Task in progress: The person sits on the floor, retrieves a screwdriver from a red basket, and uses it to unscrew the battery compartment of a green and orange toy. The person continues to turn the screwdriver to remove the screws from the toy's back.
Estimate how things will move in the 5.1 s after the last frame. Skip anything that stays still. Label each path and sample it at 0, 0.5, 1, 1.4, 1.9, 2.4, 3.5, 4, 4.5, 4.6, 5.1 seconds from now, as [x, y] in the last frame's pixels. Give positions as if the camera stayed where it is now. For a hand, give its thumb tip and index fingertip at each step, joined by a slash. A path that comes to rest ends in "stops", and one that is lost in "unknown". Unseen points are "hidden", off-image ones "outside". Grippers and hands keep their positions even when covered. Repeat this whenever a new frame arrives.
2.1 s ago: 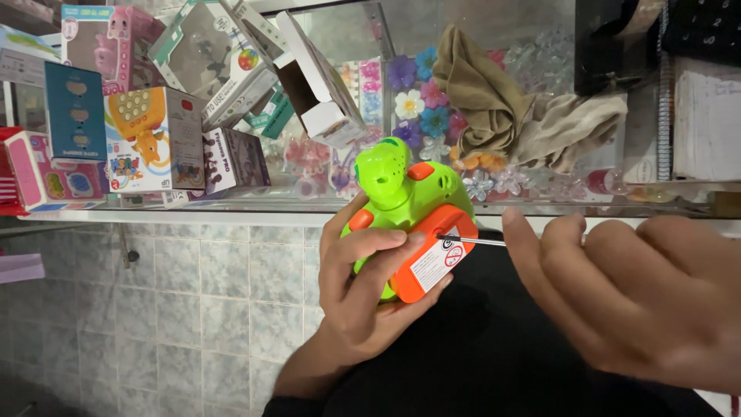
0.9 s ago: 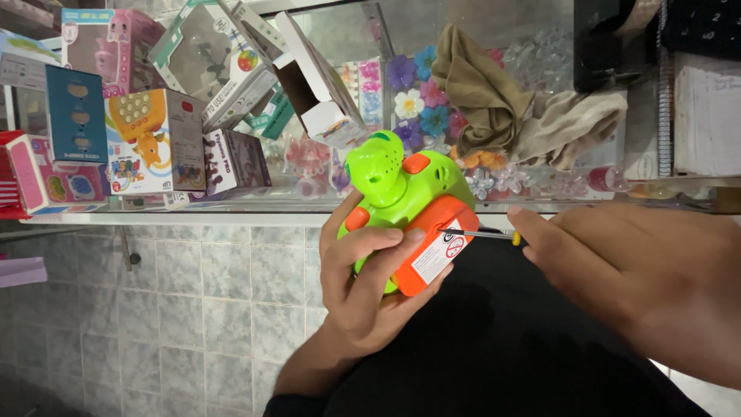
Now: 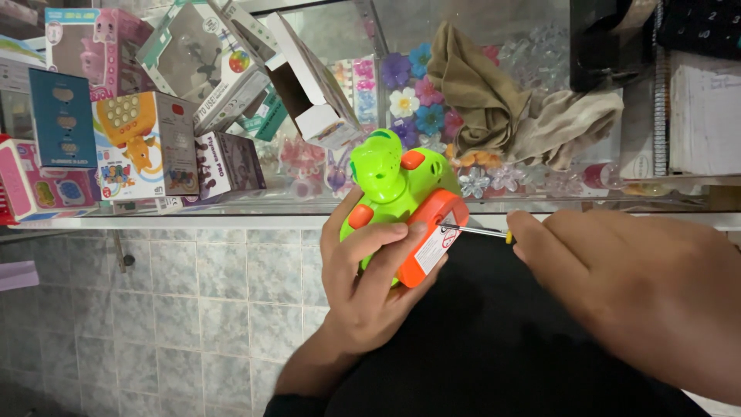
green and orange toy: [403, 210] [406, 211] [408, 211] [405, 207] [390, 204] [386, 208] stops
black and yellow screwdriver: [508, 236] [514, 237] [512, 235] [506, 231] [490, 218] [472, 218] [536, 220] [507, 236] [491, 241] stops
left hand: [439, 249]/[419, 228] [441, 256]/[416, 228] [443, 255]/[420, 228] [442, 250]/[413, 223] [433, 242]/[407, 219] [432, 244]/[403, 220] [429, 253]/[387, 228] [434, 252]/[394, 228] [430, 242]/[404, 229] stops
right hand: [551, 276]/[519, 223] [556, 272]/[531, 226] [566, 277]/[525, 219] [556, 267]/[521, 213] [519, 258]/[491, 202] [532, 219]/[486, 198] [569, 236]/[527, 188] [549, 283]/[525, 229] [537, 282]/[510, 239] [539, 281]/[509, 239] [540, 275]/[512, 238]

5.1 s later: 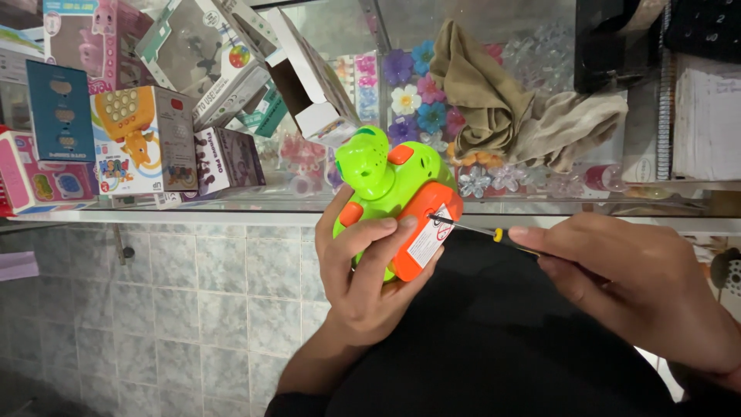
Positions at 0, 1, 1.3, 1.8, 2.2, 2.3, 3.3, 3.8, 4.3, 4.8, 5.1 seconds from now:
green and orange toy: [396, 204] [400, 203] [400, 201] [407, 211] [412, 216] [417, 220] [424, 216] [425, 216] [431, 217] [438, 227] [435, 230]
black and yellow screwdriver: [499, 234] [498, 239] [496, 236] [503, 240] [513, 245] [519, 249] [529, 252] [529, 251] [532, 251] [536, 256] [533, 265]
left hand: [433, 236]/[411, 222] [437, 238]/[411, 218] [441, 240]/[414, 216] [447, 260]/[415, 225] [448, 276]/[423, 232] [451, 278]/[429, 234] [455, 270]/[434, 233] [457, 269]/[435, 233] [460, 272]/[439, 230] [460, 288]/[446, 235] [458, 289]/[445, 241]
right hand: [547, 272]/[519, 234] [535, 279]/[515, 243] [529, 263]/[509, 226] [536, 278]/[518, 237] [580, 269]/[529, 242] [579, 262]/[536, 247] [562, 293]/[551, 243] [559, 296]/[552, 244] [564, 295]/[553, 243] [550, 287]/[557, 243] [546, 278]/[560, 252]

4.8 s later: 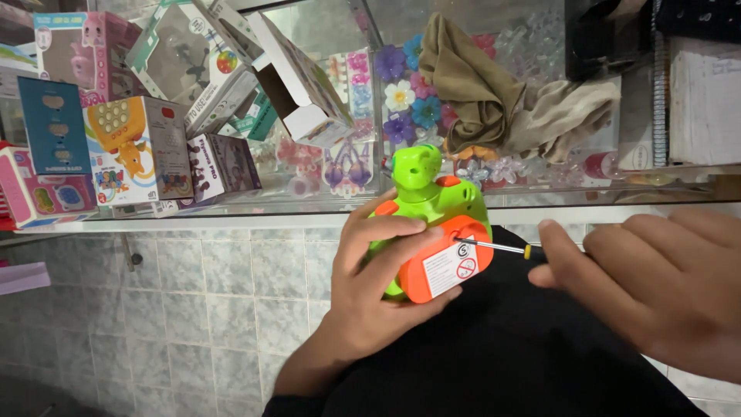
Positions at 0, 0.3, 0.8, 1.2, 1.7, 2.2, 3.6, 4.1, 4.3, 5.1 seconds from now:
green and orange toy: [428, 226] [425, 229] [424, 242] [428, 234] [428, 224] stops
black and yellow screwdriver: [528, 251] [525, 261] [500, 271] [520, 264] [528, 252] [527, 247] [522, 253] [540, 249] [528, 247] [530, 247]
left hand: [453, 286]/[435, 234] [451, 288]/[434, 240] [419, 310]/[425, 241] [433, 306]/[430, 241] [445, 294]/[435, 229] [445, 291]/[437, 228] [445, 297]/[433, 232] [446, 285]/[428, 228] stops
right hand: [544, 283]/[549, 238] [539, 274]/[551, 248] [532, 262]/[534, 266] [554, 289]/[533, 246] [565, 289]/[542, 244] [563, 287]/[543, 240] [560, 257]/[563, 274] [567, 295]/[566, 246] [559, 295]/[555, 247] [557, 295]/[557, 244]

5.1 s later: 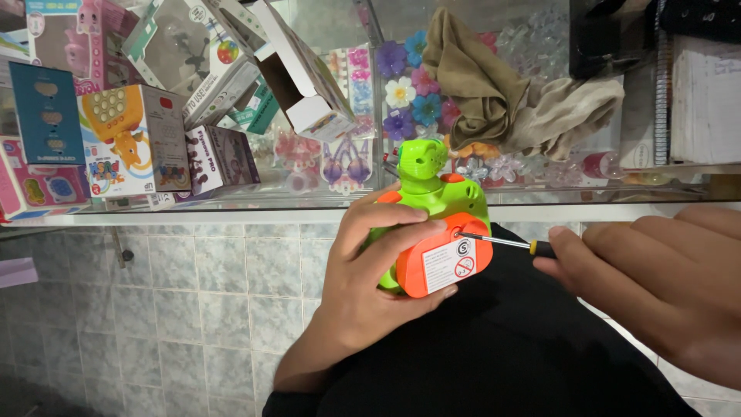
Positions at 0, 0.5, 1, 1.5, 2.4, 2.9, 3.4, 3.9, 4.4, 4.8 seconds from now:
right hand: [560, 297]/[562, 246] [556, 285]/[559, 241] [556, 290]/[559, 242] [548, 281]/[556, 223] [581, 288]/[545, 248] [561, 286]/[564, 240] [557, 277]/[562, 240] [553, 277]/[558, 240] [560, 266]/[563, 236] [560, 270]/[562, 240]

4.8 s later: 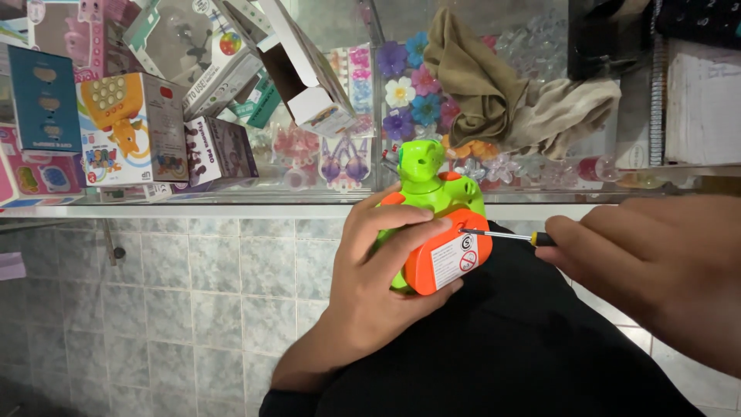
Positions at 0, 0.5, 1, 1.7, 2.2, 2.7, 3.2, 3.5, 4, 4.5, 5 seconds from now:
black and yellow screwdriver: [534, 239] [535, 237] [534, 237] [532, 236] [522, 236] [524, 235] [522, 234] [525, 239] [530, 241] [533, 209] [596, 233]
left hand: [453, 280]/[445, 226] [455, 280]/[443, 223] [456, 278]/[441, 220] [457, 277]/[441, 219] [454, 267]/[439, 217] [453, 272]/[437, 220] [453, 268]/[435, 221] [453, 273]/[438, 223] [452, 277]/[435, 225] [449, 270]/[423, 218] [452, 273]/[422, 220]
right hand: [558, 267]/[560, 237] [556, 265]/[558, 233] [556, 270]/[561, 233] [552, 266]/[557, 232] [551, 283]/[545, 230] [541, 273]/[542, 221] [553, 290]/[541, 231] [539, 260]/[542, 229] [583, 290]/[548, 242] [586, 247]/[562, 213] [680, 235]/[703, 216]

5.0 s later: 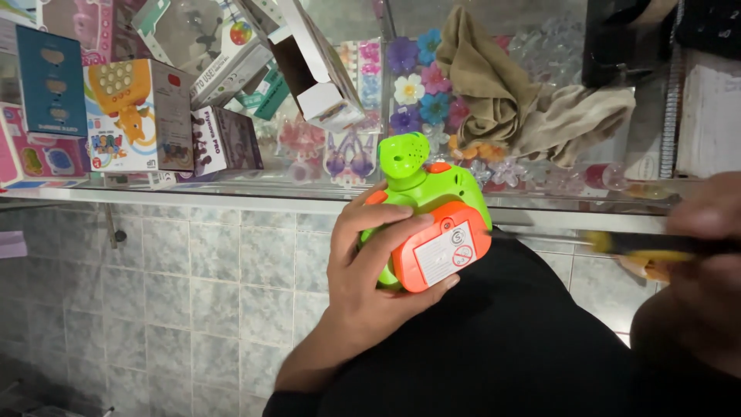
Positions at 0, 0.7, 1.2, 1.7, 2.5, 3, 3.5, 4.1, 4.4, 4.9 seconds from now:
black and yellow screwdriver: [602, 242] [529, 229] [519, 237] [515, 233] [516, 236] [519, 240] [534, 243] [525, 235] [537, 250] [522, 250]
left hand: [453, 275]/[425, 221] [448, 263]/[428, 221] [447, 252]/[432, 218] [447, 248]/[433, 217] [451, 259]/[433, 219] [451, 261]/[433, 222] [448, 255]/[428, 220] [449, 239]/[445, 226] [451, 253]/[451, 237] [448, 233]/[446, 222]
right hand: [688, 248]/[713, 230] [563, 261]/[541, 219] [548, 265]/[514, 225] [543, 261]/[511, 221] [539, 256]/[533, 227] [564, 274]/[537, 226] [563, 262]/[554, 229] [549, 252]/[549, 228] [556, 284]/[557, 242] [546, 256]/[547, 244]

